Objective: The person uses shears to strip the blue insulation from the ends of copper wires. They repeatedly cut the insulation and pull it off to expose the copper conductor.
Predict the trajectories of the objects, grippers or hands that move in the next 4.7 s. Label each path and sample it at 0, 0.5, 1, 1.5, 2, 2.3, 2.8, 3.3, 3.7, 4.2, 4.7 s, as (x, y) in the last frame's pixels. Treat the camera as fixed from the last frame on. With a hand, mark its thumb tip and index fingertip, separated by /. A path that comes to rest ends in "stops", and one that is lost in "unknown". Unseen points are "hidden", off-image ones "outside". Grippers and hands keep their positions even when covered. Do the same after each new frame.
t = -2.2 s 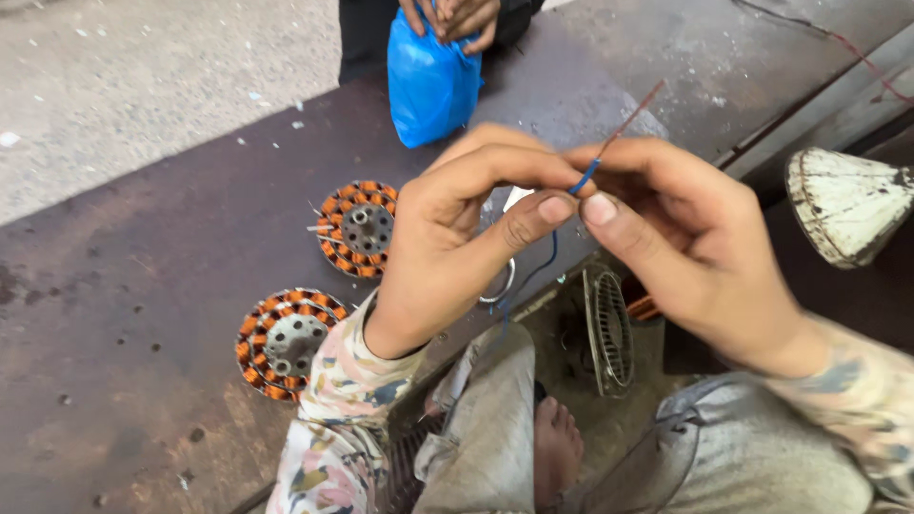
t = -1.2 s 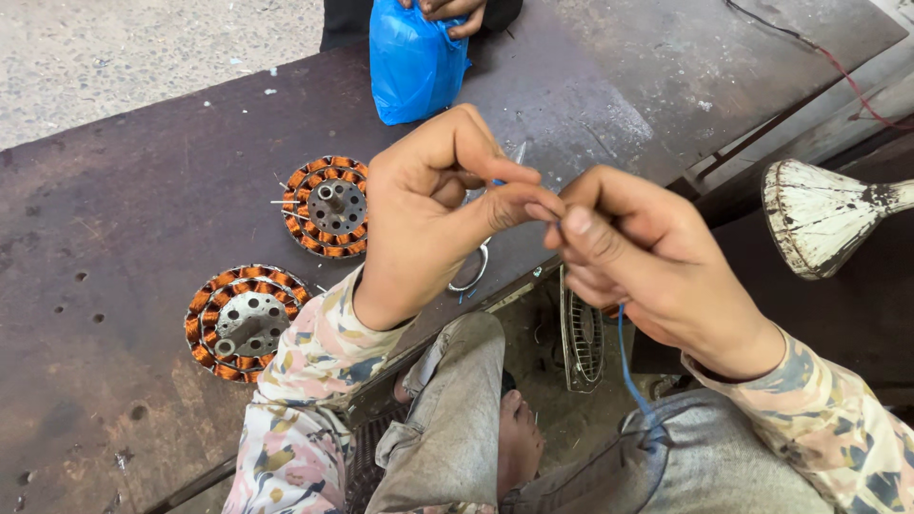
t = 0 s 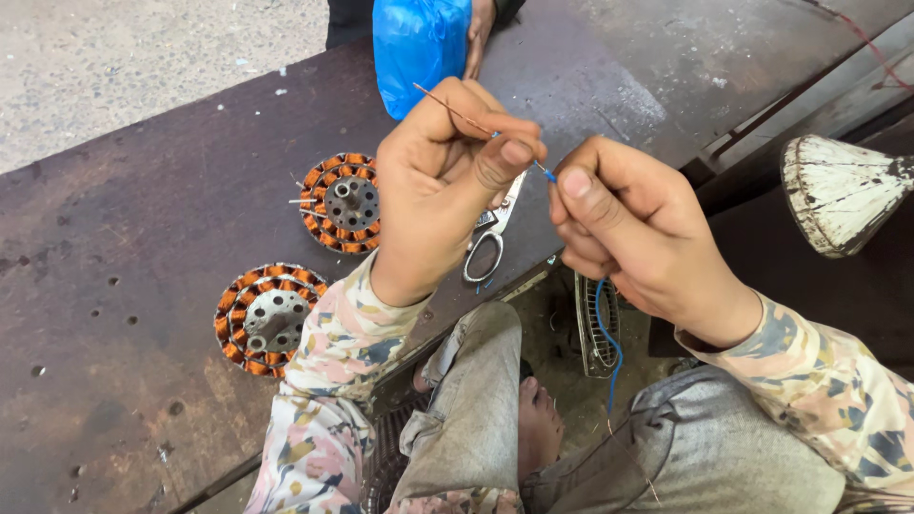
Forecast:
blue insulated copper wire: (551, 177) (546, 193) (579, 168) (549, 194) (533, 218) (578, 166) (683, 177) (671, 276) (553, 307) (574, 308) (597, 307)
left hand: (521, 140)/(517, 138) (530, 136)/(495, 155) (549, 173)/(573, 144) (551, 163)/(511, 185) (346, 58)/(348, 82) (542, 183)/(529, 124) (612, 203)/(596, 185) (608, 273)/(593, 262) (541, 326)/(518, 319) (539, 330)/(530, 321) (561, 330)/(544, 323)
right hand: (577, 181)/(571, 218) (553, 216)/(560, 204) (585, 201)/(585, 215) (561, 216)/(562, 235) (539, 231)/(550, 239) (592, 193)/(597, 196) (629, 166)/(679, 205) (616, 221)/(671, 247) (556, 303)/(600, 299) (571, 298)/(618, 293) (597, 293)/(650, 288)

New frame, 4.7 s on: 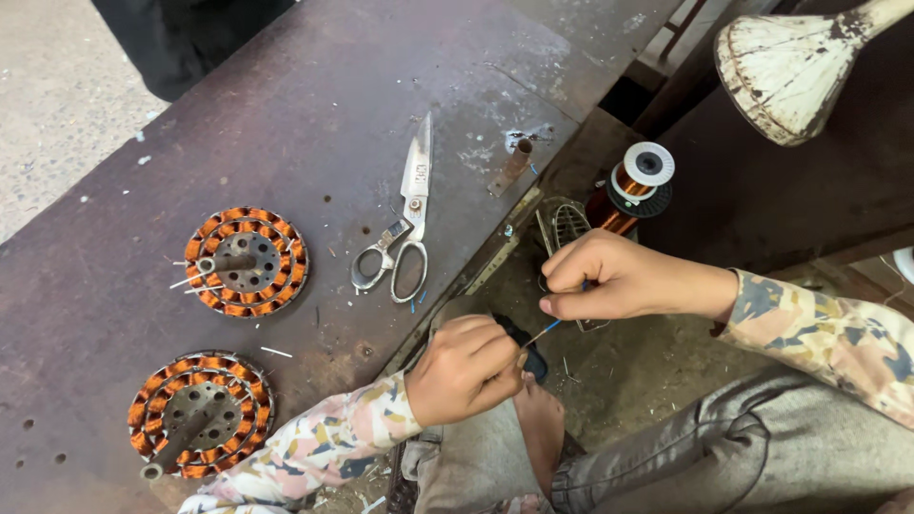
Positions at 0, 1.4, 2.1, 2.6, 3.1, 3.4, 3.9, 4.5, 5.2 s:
blue insulated copper wire: (551, 327) (631, 258) (569, 261) (548, 256) (545, 189) (533, 174) (523, 191) (497, 247) (472, 280)
left hand: (521, 363)/(499, 363) (367, 395)/(382, 400) outside outside outside outside outside (434, 503)/outside (352, 325)/(323, 307)
right hand: (548, 311)/(601, 289) (602, 164)/(648, 218) (547, 185)/(538, 206) (523, 194)/(526, 216) (515, 200)/(563, 235) (504, 186)/(536, 219) (489, 203)/(485, 222) (485, 212)/(495, 224) (512, 240)/(491, 229)

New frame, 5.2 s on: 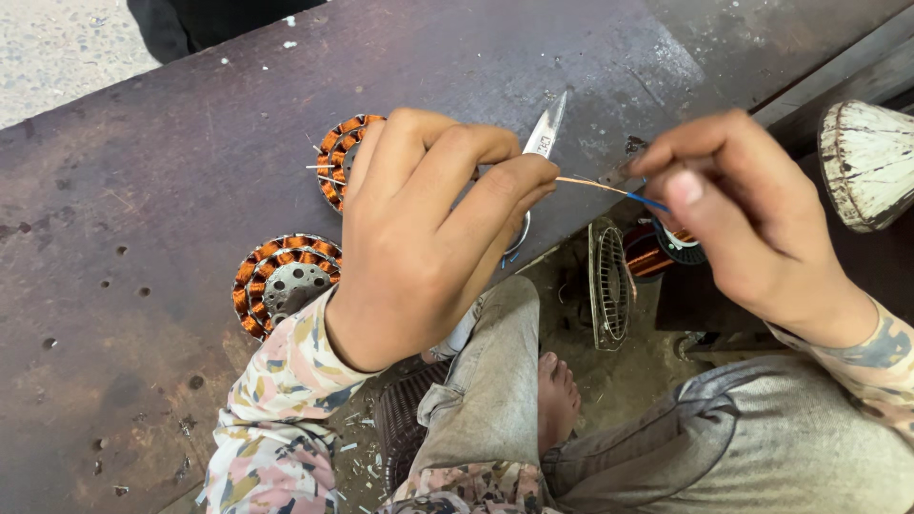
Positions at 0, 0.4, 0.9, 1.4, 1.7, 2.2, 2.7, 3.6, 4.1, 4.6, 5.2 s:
blue insulated copper wire: (650, 203) (613, 222) (566, 282) (583, 256) (576, 228) (587, 229) (582, 228) (586, 237) (591, 235) (582, 272) (587, 215)
left hand: (536, 203)/(543, 167) (551, 215)/(548, 181) (534, 238)/(547, 180) (530, 231)/(545, 177) (527, 228)/(547, 171) (523, 215)/(537, 172) (521, 207)/(533, 166) (523, 209)/(532, 168) (519, 204)/(530, 169) (509, 199)/(520, 163) (494, 199)/(502, 163)
right hand: (674, 188)/(651, 175) (627, 237)/(643, 223) (589, 276)/(567, 243) (575, 285)/(605, 271) (569, 255)/(588, 244) (566, 249)/(618, 234) (577, 247)/(615, 237) (579, 254)/(615, 242) (576, 260)/(607, 241) (581, 263)/(596, 246) (590, 242)/(613, 228)

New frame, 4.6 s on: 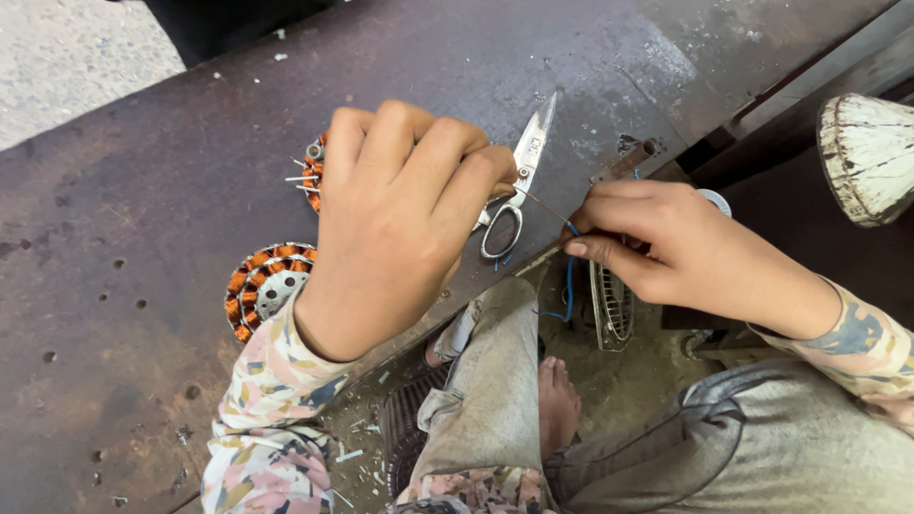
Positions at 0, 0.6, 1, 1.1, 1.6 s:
blue insulated copper wire: (571, 264) (574, 207) (614, 212) (618, 219) (545, 232)
left hand: (494, 192)/(502, 156) (478, 192)/(484, 156) (481, 193)/(450, 173) (502, 199)/(446, 184) (536, 248)/(530, 218)
right hand: (572, 256)/(587, 238) (581, 234)/(603, 220) (606, 233)/(654, 229) (603, 234)/(653, 231) (547, 245)/(542, 233)

